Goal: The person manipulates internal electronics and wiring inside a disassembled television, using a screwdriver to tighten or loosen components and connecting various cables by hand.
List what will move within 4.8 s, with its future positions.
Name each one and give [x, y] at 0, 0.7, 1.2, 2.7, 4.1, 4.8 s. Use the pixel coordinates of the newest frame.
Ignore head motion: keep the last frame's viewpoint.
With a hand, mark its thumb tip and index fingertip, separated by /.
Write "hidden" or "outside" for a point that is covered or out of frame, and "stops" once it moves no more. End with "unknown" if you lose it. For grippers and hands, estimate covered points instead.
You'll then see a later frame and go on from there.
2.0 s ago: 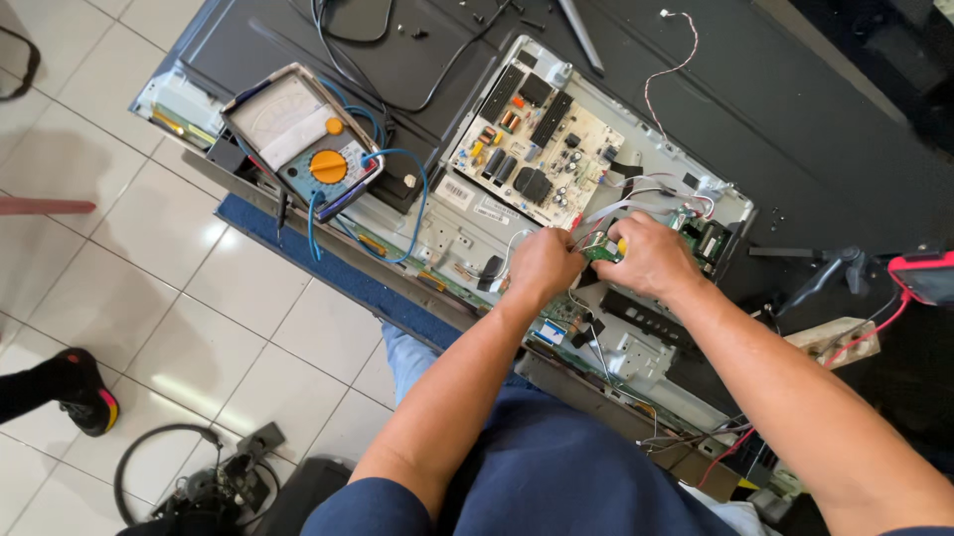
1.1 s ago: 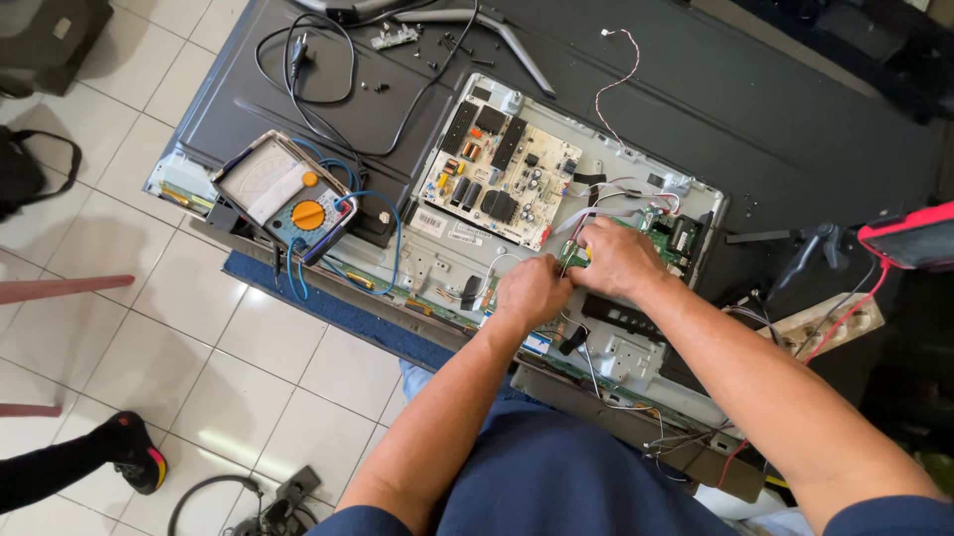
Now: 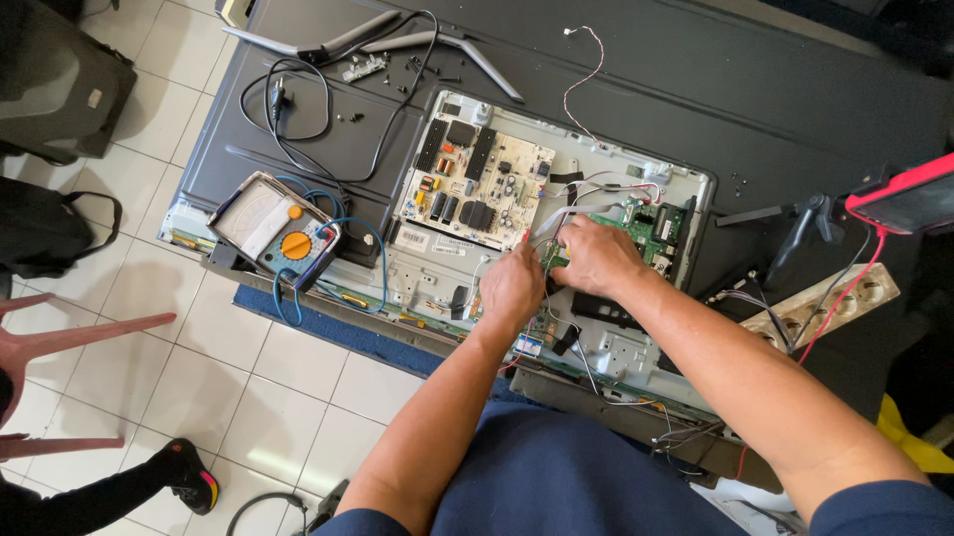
yellow and black screwdriver: [563, 253] [563, 251] hidden hidden [608, 279] [586, 314]
left hand: [534, 260]/[536, 266] [533, 272]/[530, 281] [534, 270]/[532, 285] [537, 273]/[527, 274] [482, 291]/[494, 284] [524, 269]/[513, 263]
right hand: [544, 278]/[565, 254] [546, 275]/[567, 253] [546, 278]/[567, 255] [555, 275]/[551, 247] [590, 294]/[595, 284] [568, 322]/[569, 309]

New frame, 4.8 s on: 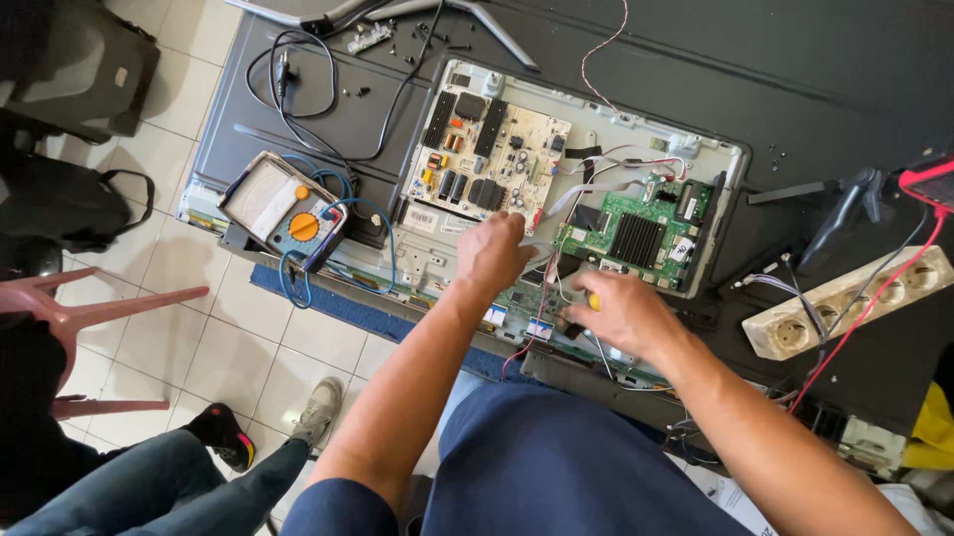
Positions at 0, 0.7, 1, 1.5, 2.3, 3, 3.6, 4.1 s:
yellow and black screwdriver: [593, 301] [578, 314] [588, 312] [607, 309] [733, 259] [733, 274] [661, 215] [625, 208]
small screw: hidden hidden hidden hidden [505, 230] [522, 207] hidden hidden
left hand: [531, 252]/[520, 246] [502, 288]/[501, 285] [501, 295]/[502, 286] [507, 264]/[498, 264] [493, 237]/[494, 223] [514, 198]/[525, 204] [533, 256]/[531, 229] [541, 276]/[541, 231]
right hand: [573, 310]/[576, 295] [564, 327]/[570, 322] [581, 331]/[582, 330] [593, 322]/[599, 316] [800, 272]/[833, 241] [780, 309]/[826, 276] [658, 224]/[689, 185] [619, 208]/[630, 177]

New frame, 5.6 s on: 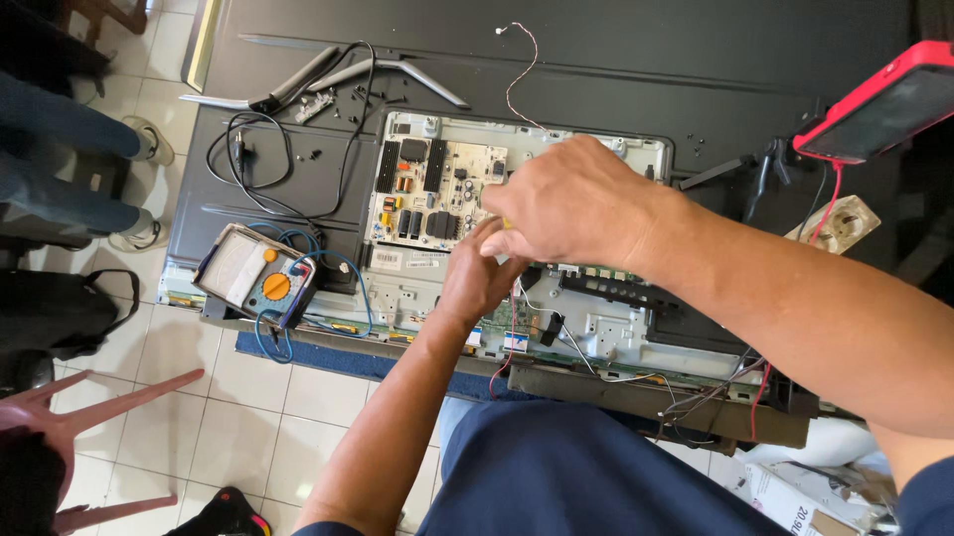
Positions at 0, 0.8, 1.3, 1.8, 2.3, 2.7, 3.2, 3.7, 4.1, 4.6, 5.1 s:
yellow and black screwdriver: [508, 225] [513, 232] [510, 218] [507, 204] [517, 232] [522, 231] [518, 246] [717, 190] [692, 208] [684, 190] [672, 188]
left hand: [532, 246]/[523, 248] [517, 246]/[520, 244] [535, 261]/[527, 240] [517, 249]/[514, 258] [515, 258]/[514, 246] [566, 355]/[570, 324] [570, 361]/[572, 330] [475, 344]/[478, 339] [421, 333]/[427, 348] stops
right hand: [487, 245]/[511, 218] [518, 237]/[484, 215] [487, 250]/[505, 230] [515, 232]/[505, 233] [523, 242]/[508, 216] [520, 242]/[508, 224] [515, 254]/[504, 247] [696, 265]/[732, 246] [669, 251]/[697, 249] [666, 231]/[692, 221] [561, 293]/[555, 280]

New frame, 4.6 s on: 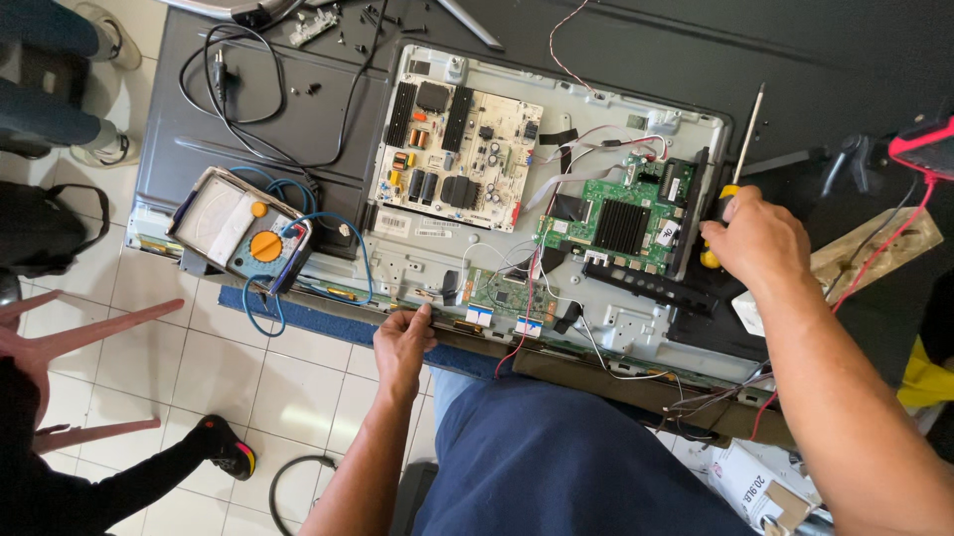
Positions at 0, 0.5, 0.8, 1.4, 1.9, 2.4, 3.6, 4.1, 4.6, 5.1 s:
left hand: [425, 305]/[427, 323] [424, 302]/[425, 320] [425, 303]/[426, 320] [425, 304]/[426, 320] [424, 304]/[425, 320] [424, 304]/[425, 320] [424, 307]/[426, 320] [423, 304]/[424, 320] [470, 332]/[468, 335] [476, 354]/[474, 361]
right hand: [705, 225]/[734, 216] [584, 287]/[576, 270] [535, 286]/[540, 255] [577, 243]/[558, 207] [580, 206]/[565, 194] [573, 231]/[556, 228] [571, 238]/[555, 231] [577, 236]/[558, 230] [574, 317]/[573, 302] [601, 296]/[603, 293]

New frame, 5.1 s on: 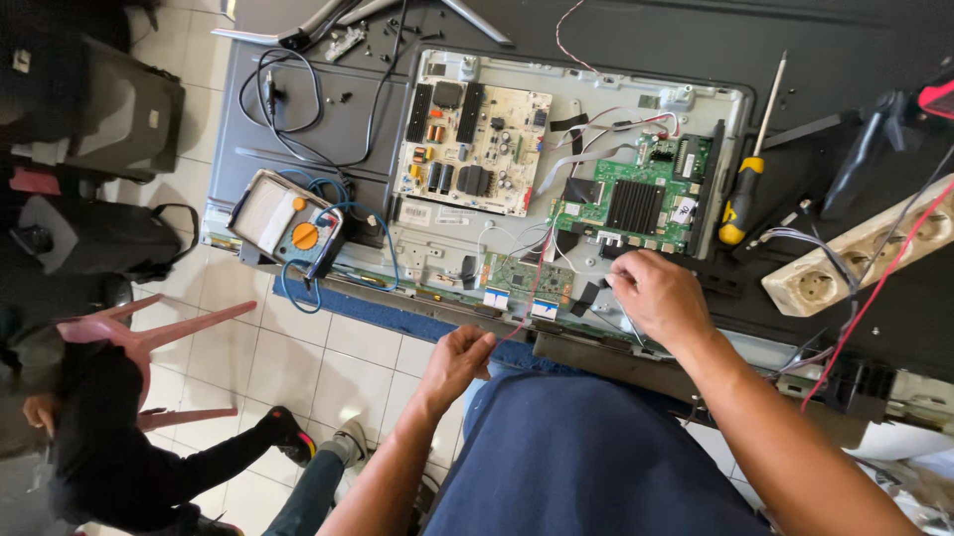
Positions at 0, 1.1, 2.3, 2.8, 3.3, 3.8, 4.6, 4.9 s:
small black screw: hidden hidden hidden hidden [888, 325] [863, 322] [619, 326] hidden
left hand: [493, 338]/[492, 345] [481, 327]/[476, 320] [513, 323]/[499, 320] [528, 330]/[518, 332] [513, 347]/[508, 346] [533, 342]/[526, 337] [611, 327]/[617, 338] [609, 365]/[603, 363]
right hand: [614, 278]/[616, 275] [734, 415]/[743, 391] [788, 364]/[800, 322] outside [890, 325]/[891, 326] [872, 336]/[877, 327] [619, 341]/[629, 331] [604, 377]/[619, 362]

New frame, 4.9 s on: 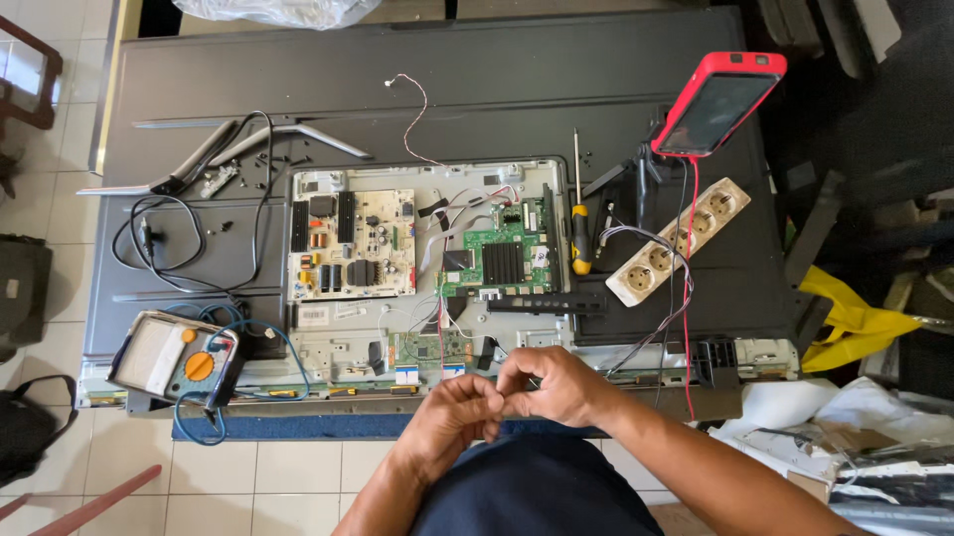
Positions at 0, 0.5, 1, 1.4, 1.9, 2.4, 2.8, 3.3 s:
yellow and black screwdriver: [580, 205] [574, 206] [528, 424] [727, 476] [904, 478] [950, 405] [906, 374] [850, 357]
small black screw: hidden hidden hidden [617, 374] [702, 389] [811, 364] [793, 356] hidden
left hand: [502, 402]/[497, 403] [438, 433]/[452, 424] [437, 353]/[443, 357] [611, 363]/[616, 371] [697, 386]/[706, 387] [733, 388]/[753, 402] [709, 370]/[740, 402] [714, 369]/[745, 415]
right hand: [497, 413]/[507, 396] [571, 235]/[588, 220] [551, 461]/[544, 418] [748, 517]/[735, 470] [939, 525]/outside outside [915, 394]/[948, 363] [851, 378]/[853, 364]

